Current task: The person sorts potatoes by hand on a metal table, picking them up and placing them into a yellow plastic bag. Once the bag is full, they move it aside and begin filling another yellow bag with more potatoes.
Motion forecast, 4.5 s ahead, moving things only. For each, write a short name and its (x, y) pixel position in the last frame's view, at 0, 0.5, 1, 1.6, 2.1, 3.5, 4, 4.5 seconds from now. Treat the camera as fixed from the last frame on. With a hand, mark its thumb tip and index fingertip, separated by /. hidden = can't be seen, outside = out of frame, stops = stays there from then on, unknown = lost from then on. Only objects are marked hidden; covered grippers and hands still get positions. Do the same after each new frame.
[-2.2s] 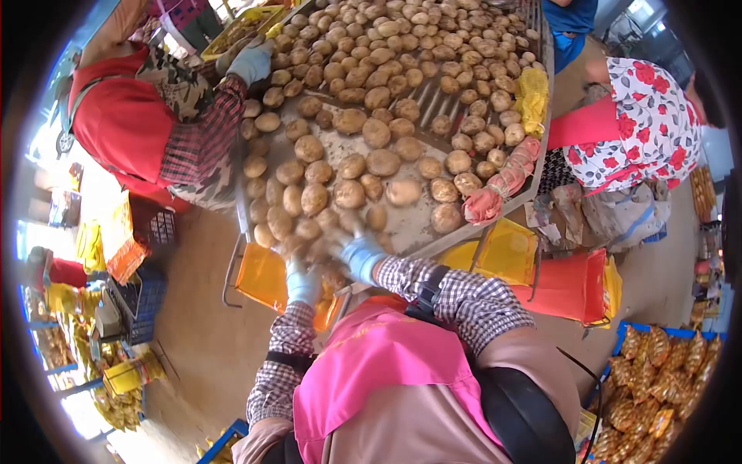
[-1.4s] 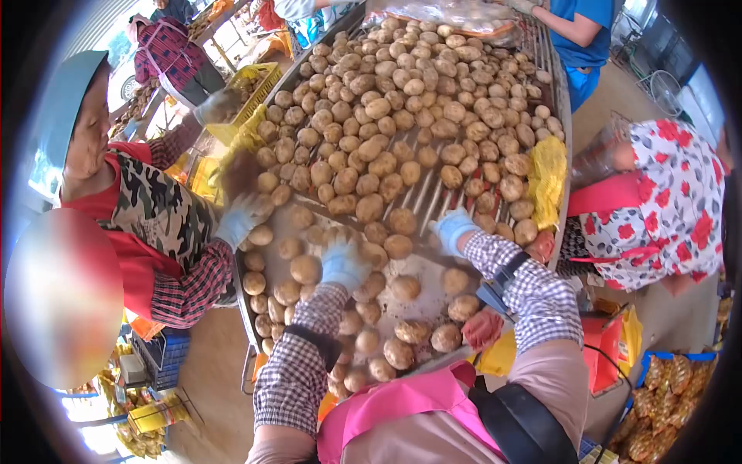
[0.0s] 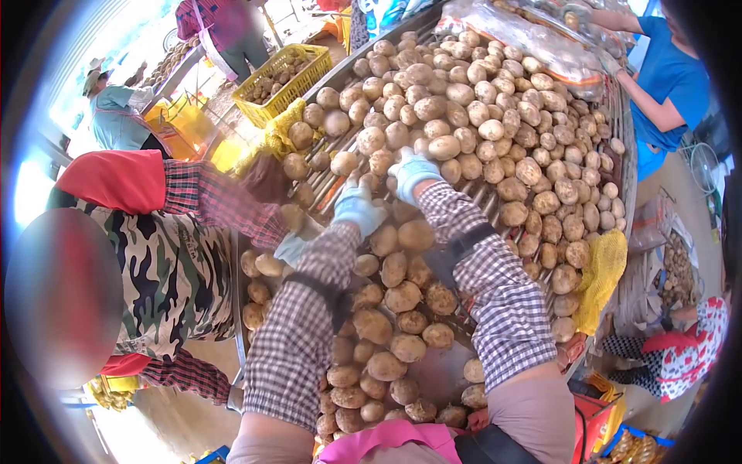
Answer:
round brown potato: hidden hidden hidden (469, 385) (478, 425) hidden hidden hidden
left hand: (381, 205)/(367, 175) (379, 227)/(383, 187) (381, 272)/(375, 228) (417, 391)/(437, 366) (416, 406)/(424, 390) outside/(421, 449) (307, 434)/(303, 425) (305, 422)/(294, 404)
right hand: (396, 183)/(394, 172) (393, 204)/(393, 190) (452, 270)/(449, 253) (427, 379)/(427, 346) (475, 424)/(473, 416) (666, 372)/(670, 356) (323, 433)/(314, 421) (350, 346)/(352, 325)

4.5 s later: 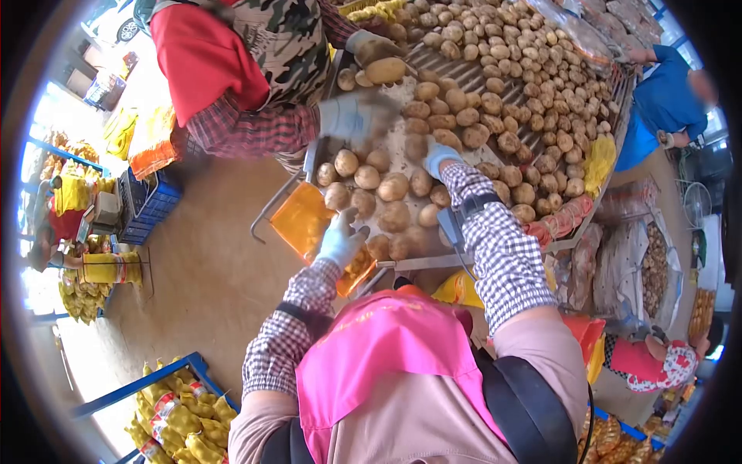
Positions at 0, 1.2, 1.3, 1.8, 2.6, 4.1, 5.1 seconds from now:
handful of brown potatoes: hidden (444, 132) (479, 162) (539, 268) (556, 226) hidden hidden
left hand: (367, 233)/(356, 213) (400, 164)/(398, 138) (426, 167)/(423, 140) (463, 166)/(467, 147) (463, 161)/(466, 142) (431, 163)/(434, 145) (325, 242)/(314, 240)
right hand: (426, 159)/(428, 145) (448, 155)/(446, 130) (477, 187)/(475, 165) (554, 259)/(533, 253) (565, 222)/(551, 218) (672, 240)/(674, 239) (378, 211)/(354, 175)

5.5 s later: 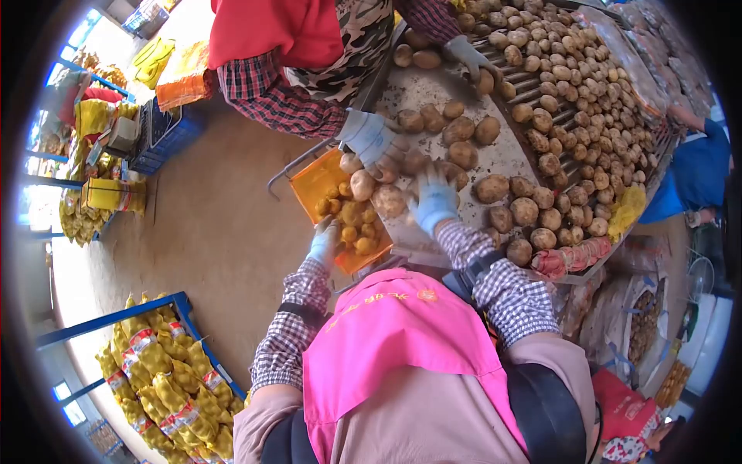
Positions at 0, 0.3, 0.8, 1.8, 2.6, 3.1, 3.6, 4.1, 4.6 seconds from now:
left hand: (337, 220)/(333, 215) (364, 207)/(364, 199) (412, 226)/(402, 187) (462, 233)/(477, 187) (445, 197)/(434, 151) (449, 187)/(439, 142) (432, 204)/(425, 161) (428, 202)/(421, 163) (429, 188)/(418, 152)
right hand: (407, 195)/(421, 164) (407, 176)/(402, 148) (445, 190)/(456, 163) (569, 223)/(593, 220) (507, 168)/(513, 147) (517, 123)/(525, 107) (524, 138)/(525, 132) (538, 118)/(538, 110) (515, 110)/(518, 100)

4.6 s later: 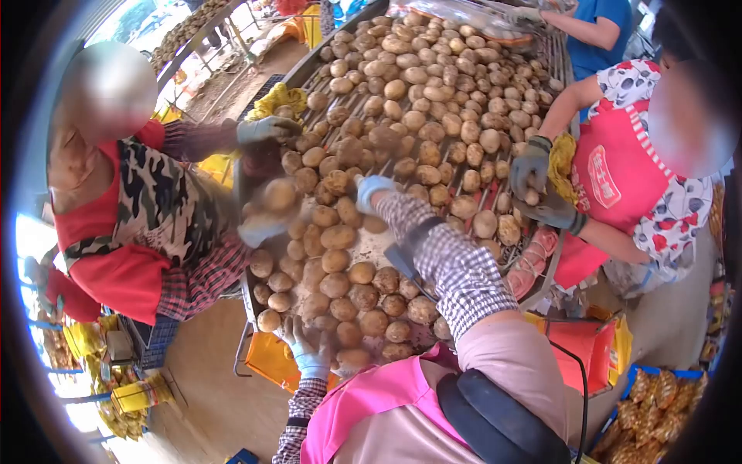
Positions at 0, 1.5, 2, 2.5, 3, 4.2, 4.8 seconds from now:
pale oval potato: hidden hidden (347, 347) (342, 374) (319, 383) hidden hidden
left hand: (327, 335)/(298, 316) (328, 393)/(310, 379) (331, 410)/(320, 401) (313, 378)/(301, 368) (287, 331)/(259, 327) (340, 368)/(312, 331) (318, 357)/(306, 340)
right hand: (362, 202)/(362, 183) (390, 365)/(373, 333) (338, 277)/(333, 246) (335, 372)/(319, 352) (333, 349)/(313, 331) (330, 349)/(320, 341) (354, 342)/(348, 314)

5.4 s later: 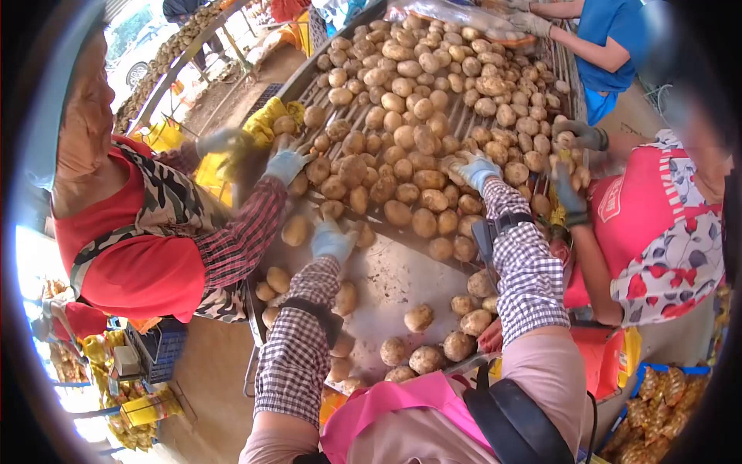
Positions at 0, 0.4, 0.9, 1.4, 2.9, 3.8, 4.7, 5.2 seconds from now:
left hand: (358, 231)/(330, 211) (353, 315)/(347, 291) (324, 382)/(314, 364) (302, 400)/(286, 386) (315, 412)/(297, 400) (314, 438)/(303, 430) (291, 350)/(266, 337) (282, 345)/(265, 331)
right hand: (451, 167)/(462, 155) (388, 310)/(383, 280) (368, 339)/(374, 307) (428, 351)/(436, 307) (418, 330)/(406, 311) (337, 370)/(319, 358) (293, 279)/(285, 266) (272, 280)/(272, 272)

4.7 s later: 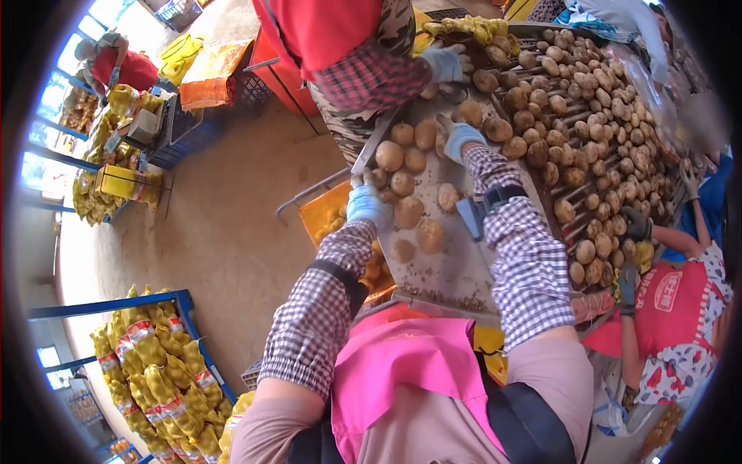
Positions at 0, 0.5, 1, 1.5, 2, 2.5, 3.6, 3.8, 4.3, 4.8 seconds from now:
dirt-speckled potato: hidden hidden (433, 236) (474, 259) hidden hidden hidden hidden hidden hidden
left hand: (387, 199)/(369, 170) (399, 184)/(391, 160) (363, 236)/(360, 216) (433, 286)/(439, 253) (428, 269)/(435, 254) (414, 275)/(417, 250) (413, 277)/(412, 257) (411, 274)/(409, 255) (425, 245)/(425, 229) (514, 191)/(513, 157)
right hand: (448, 142)/(444, 128) (422, 129)/(422, 124) (443, 210)/(436, 185) (480, 245)/(480, 220) (498, 303)/(516, 295) (556, 229)/(574, 218) (545, 218)/(563, 200) (525, 230)/(539, 205) (527, 268)/(549, 247) (528, 169)/(539, 144)

